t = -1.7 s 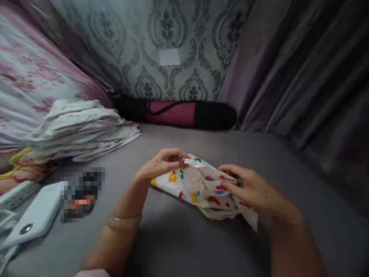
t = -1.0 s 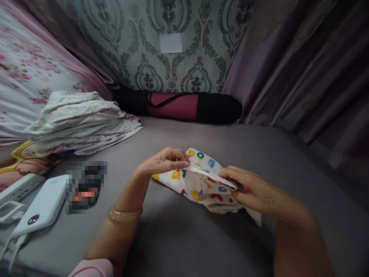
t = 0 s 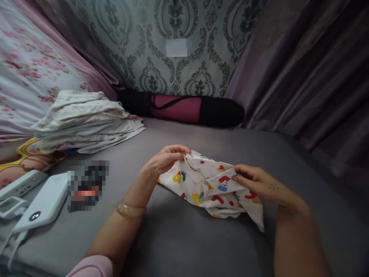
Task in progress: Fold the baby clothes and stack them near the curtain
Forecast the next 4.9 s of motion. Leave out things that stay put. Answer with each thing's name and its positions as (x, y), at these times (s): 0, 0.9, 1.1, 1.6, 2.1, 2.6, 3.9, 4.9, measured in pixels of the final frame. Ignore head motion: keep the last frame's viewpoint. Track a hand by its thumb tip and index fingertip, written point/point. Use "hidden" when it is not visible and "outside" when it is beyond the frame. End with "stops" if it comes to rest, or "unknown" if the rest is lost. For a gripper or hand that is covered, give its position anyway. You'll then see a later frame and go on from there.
white baby shirt with colorful letters: (210, 186) (213, 186) (214, 186) (211, 185) (213, 186) (226, 169) (218, 141) (219, 136)
left hand: (188, 158)/(189, 153) (189, 157)/(190, 155) (190, 151)/(191, 151) (183, 164)/(191, 160) (192, 157)/(193, 155) (198, 106)/(195, 113) (201, 40)/(191, 56) (213, 54)/(205, 60)
right hand: (232, 177)/(223, 174) (236, 171)/(227, 169) (237, 166)/(229, 167) (236, 165)/(228, 164) (238, 164)/(231, 163) (267, 113)/(252, 122) (282, 48)/(277, 71) (289, 48)/(278, 65)

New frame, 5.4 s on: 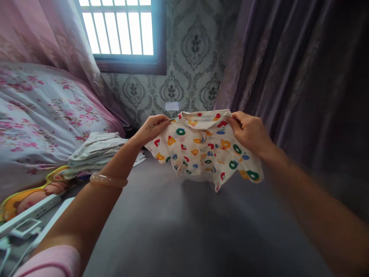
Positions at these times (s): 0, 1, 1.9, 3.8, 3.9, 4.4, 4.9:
white baby shirt with colorful letters: (203, 150) (200, 215) (197, 219) (196, 215) (196, 215) (196, 209) (195, 210)
left hand: (172, 123)/(171, 126) (172, 162)/(173, 165) (177, 169)/(179, 170) (188, 170)/(187, 170) (187, 169)/(187, 170) (186, 166)/(184, 167) (192, 170)/(194, 168)
right hand: (227, 118)/(224, 120) (212, 161)/(213, 165) (210, 174)/(209, 176) (207, 173)/(208, 174) (207, 173)/(208, 174) (205, 170)/(206, 171) (231, 180)/(234, 183)

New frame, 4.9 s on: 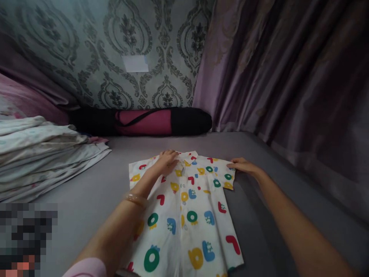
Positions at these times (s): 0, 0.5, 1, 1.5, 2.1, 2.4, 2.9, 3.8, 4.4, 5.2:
left hand: (177, 160)/(179, 156) (203, 175)/(199, 165) (196, 176)/(195, 165) (124, 252)/(126, 221) (123, 261)/(125, 239) (112, 263)/(125, 237) (118, 246)/(131, 235) (134, 164)/(133, 165) (135, 174)/(131, 166) (117, 255)/(124, 234)
right hand: (226, 164)/(228, 167) (227, 163)/(226, 163) (229, 165)/(231, 165) (223, 219)/(218, 205) (231, 242)/(238, 250) (236, 243)/(242, 251) (222, 225)/(219, 222) (151, 187)/(161, 170) (150, 194)/(155, 177) outside

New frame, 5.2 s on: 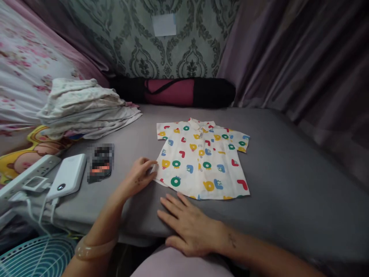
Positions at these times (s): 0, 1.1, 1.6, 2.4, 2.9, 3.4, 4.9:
left hand: (157, 171)/(159, 163) (194, 188)/(197, 191) (212, 186)/(215, 171) (188, 174)/(189, 159) (177, 161)/(175, 154) (184, 165)/(184, 152) (177, 158)/(175, 148)
right hand: (167, 242)/(158, 214) (206, 193)/(200, 195) (216, 154)/(215, 144) (219, 193)/(209, 179) (223, 165)/(219, 160) (224, 134)/(227, 130) (191, 118)/(193, 118)

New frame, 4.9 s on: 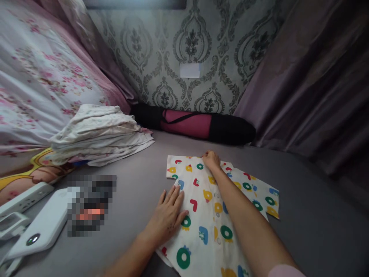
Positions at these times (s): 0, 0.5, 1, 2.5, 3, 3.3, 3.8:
white baby shirt with colorful letters: (214, 209) (215, 208) (213, 213) (213, 213) (213, 213) (209, 216) (202, 214)
left hand: (187, 212)/(185, 193) (187, 212)/(185, 193) (187, 212)/(184, 193) (201, 239)/(199, 210) (197, 236)/(198, 213) (233, 212)/(231, 207) (282, 199)/(277, 198)
right hand: (205, 154)/(206, 153) (208, 155)/(206, 153) (195, 161)/(200, 153) (214, 221)/(212, 200) outside outside outside

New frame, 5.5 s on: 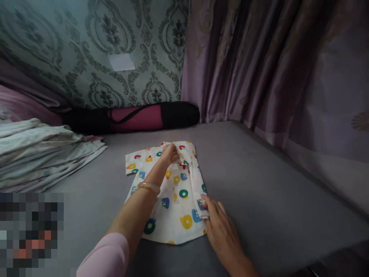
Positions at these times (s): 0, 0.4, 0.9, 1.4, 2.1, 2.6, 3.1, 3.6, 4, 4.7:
white baby shirt with colorful letters: (172, 191) (171, 190) (172, 193) (171, 194) (170, 192) (169, 189) (163, 190) (162, 193) (162, 193) (157, 188)
right hand: (213, 218)/(201, 197) (205, 227)/(196, 222) (185, 155)/(187, 147) (181, 151)/(187, 144) (177, 159)/(176, 151) (184, 176)/(183, 164) (186, 217)/(176, 198) (189, 219)/(180, 198) (166, 252)/(155, 236) (143, 272)/(140, 266)

